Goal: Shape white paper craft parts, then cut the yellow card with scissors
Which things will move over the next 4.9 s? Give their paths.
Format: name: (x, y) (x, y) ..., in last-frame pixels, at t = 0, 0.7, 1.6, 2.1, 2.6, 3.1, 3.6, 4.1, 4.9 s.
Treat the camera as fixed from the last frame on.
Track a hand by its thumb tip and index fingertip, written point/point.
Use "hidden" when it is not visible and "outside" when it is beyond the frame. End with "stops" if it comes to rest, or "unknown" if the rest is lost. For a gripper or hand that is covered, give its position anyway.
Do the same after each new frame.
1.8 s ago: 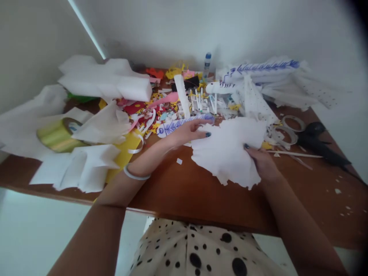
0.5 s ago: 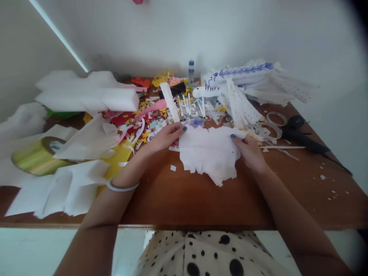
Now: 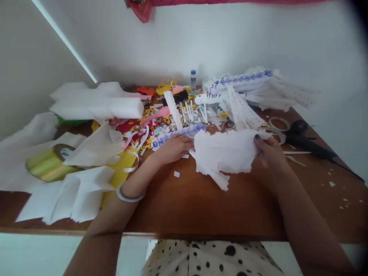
torn white tissue paper sheet: (227, 151) hidden (223, 158) (208, 163) stops
white paper fish with blue bone pattern: (178, 134) (174, 117) (169, 120) stops
white double-sided tape roll: (276, 136) (276, 136) (276, 136) (276, 136) (274, 136) (250, 126) (220, 150) (225, 142) (230, 143)
long folded white paper strip: (217, 177) (193, 144) (199, 128) stops
left hand: (184, 150)/(196, 149) (164, 133)/(162, 116) (197, 150)/(197, 147) (187, 148)/(178, 151) (181, 134)/(180, 132) (189, 140)/(193, 137) (209, 165)/(214, 158) (206, 155)/(212, 142) (213, 163)/(219, 154)

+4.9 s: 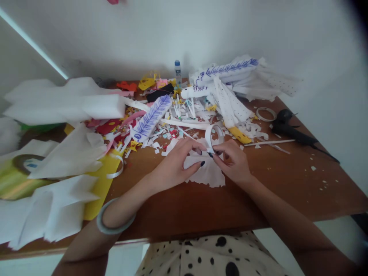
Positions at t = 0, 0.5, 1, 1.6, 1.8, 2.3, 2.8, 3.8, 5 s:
torn white tissue paper sheet: (204, 169) (201, 166) (203, 166) (204, 166) (204, 166) (207, 165) (207, 165) (193, 164) (203, 166)
white double-sided tape roll: (214, 140) (203, 146) (202, 147) (202, 148) (202, 148) (210, 147) (259, 116) (260, 129) (260, 129)
left hand: (199, 162)/(205, 152) (198, 155)/(200, 152) (200, 155)/(199, 155) (199, 158)/(206, 158) (201, 161)/(206, 162) (193, 154)/(200, 156) (179, 140)/(187, 134) (175, 158)/(183, 142) (186, 163)/(179, 140)
right hand: (214, 155)/(211, 153) (207, 161)/(204, 158) (206, 159)/(201, 157) (208, 159)/(204, 161) (208, 158)/(205, 162) (218, 146)/(215, 150) (259, 125)/(253, 121) (209, 155)/(210, 156) (217, 151)/(225, 123)

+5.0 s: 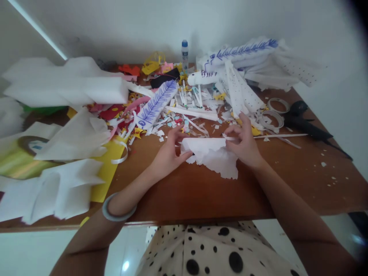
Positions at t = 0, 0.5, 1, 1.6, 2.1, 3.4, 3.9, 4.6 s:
torn white tissue paper sheet: (210, 155) (197, 151) (189, 142) (185, 140) (185, 140) (182, 141) stops
left hand: (191, 152)/(185, 128) (174, 134)/(170, 123) (198, 167)/(205, 161) (189, 149)/(190, 147) (192, 150)/(189, 153) (192, 161)/(202, 161) (196, 168)/(201, 163) (194, 169)/(199, 161)
right hand: (224, 141)/(236, 111) (217, 147)/(221, 121) (210, 148)/(218, 124) (207, 159)/(198, 150) (208, 155)/(201, 141) (202, 166)/(200, 168) (202, 166)/(201, 167) (201, 167)/(204, 166)

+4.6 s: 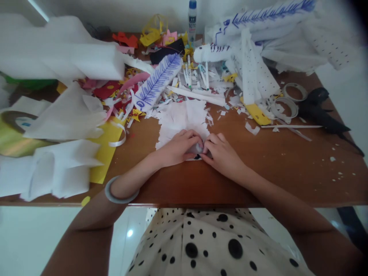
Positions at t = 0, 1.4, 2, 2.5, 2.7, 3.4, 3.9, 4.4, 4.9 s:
torn white tissue paper sheet: (183, 125) (185, 125) (191, 123) (195, 116) (197, 117) (211, 115) (211, 116) (208, 120) (212, 120)
left hand: (195, 156)/(201, 149) (194, 145)/(194, 143) (202, 173)/(193, 172) (198, 137)/(198, 139) (199, 140)/(198, 142) (190, 129)/(185, 143) (188, 127)/(185, 141) (197, 141)/(194, 144) (202, 149)/(203, 151)
right hand: (202, 154)/(205, 154) (215, 141)/(215, 125) (217, 138)/(205, 129) (212, 142)/(208, 122) (209, 143)/(205, 123) (219, 133)/(215, 117) (220, 133)/(215, 117) (224, 134)/(220, 127) (212, 145)/(205, 145)

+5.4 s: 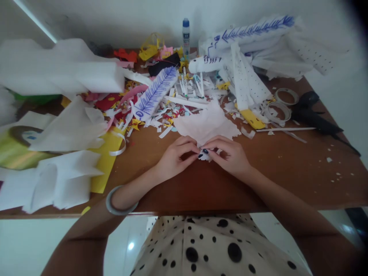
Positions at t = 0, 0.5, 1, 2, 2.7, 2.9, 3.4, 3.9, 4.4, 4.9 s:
torn white tissue paper sheet: (207, 126) (209, 127) (208, 127) (216, 132) (217, 132) (217, 131) (216, 132) (215, 133) (211, 134) (211, 135)
left hand: (199, 156)/(201, 157) (198, 147)/(198, 156) (199, 151)/(196, 154) (201, 155)/(195, 158) (203, 155)/(200, 156) (203, 156)/(201, 158) (202, 153)/(197, 155) (200, 158)/(196, 159) (200, 160)/(201, 159) (202, 161)/(202, 161)
right hand: (209, 151)/(203, 152) (207, 152)/(198, 151) (211, 147)/(202, 142) (208, 150)/(204, 140) (209, 148)/(205, 140) (210, 147)/(206, 140) (210, 150)/(209, 151) (209, 158)/(210, 161) (206, 160)/(210, 165) (206, 163)/(211, 166)

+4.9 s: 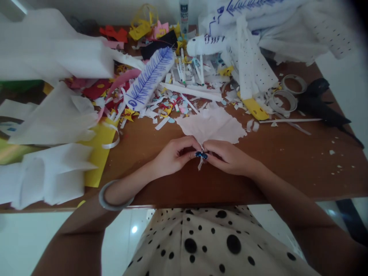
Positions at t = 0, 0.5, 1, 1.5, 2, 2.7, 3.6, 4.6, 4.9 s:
torn white tissue paper sheet: (211, 127) (212, 127) (211, 127) (209, 124) (206, 125) (212, 124) (209, 131) (221, 131) (222, 132)
left hand: (201, 154)/(201, 154) (201, 155)/(201, 155) (201, 155)/(201, 156) (196, 146)/(197, 145) (194, 138)/(188, 141) (196, 142)/(195, 143) (199, 149)/(197, 152) (196, 152)/(195, 147) (193, 150)/(197, 146)
right hand: (205, 157)/(211, 160) (206, 157)/(212, 160) (208, 157)/(212, 161) (210, 144)/(208, 135) (211, 142)/(209, 130) (208, 140)/(205, 130) unknown

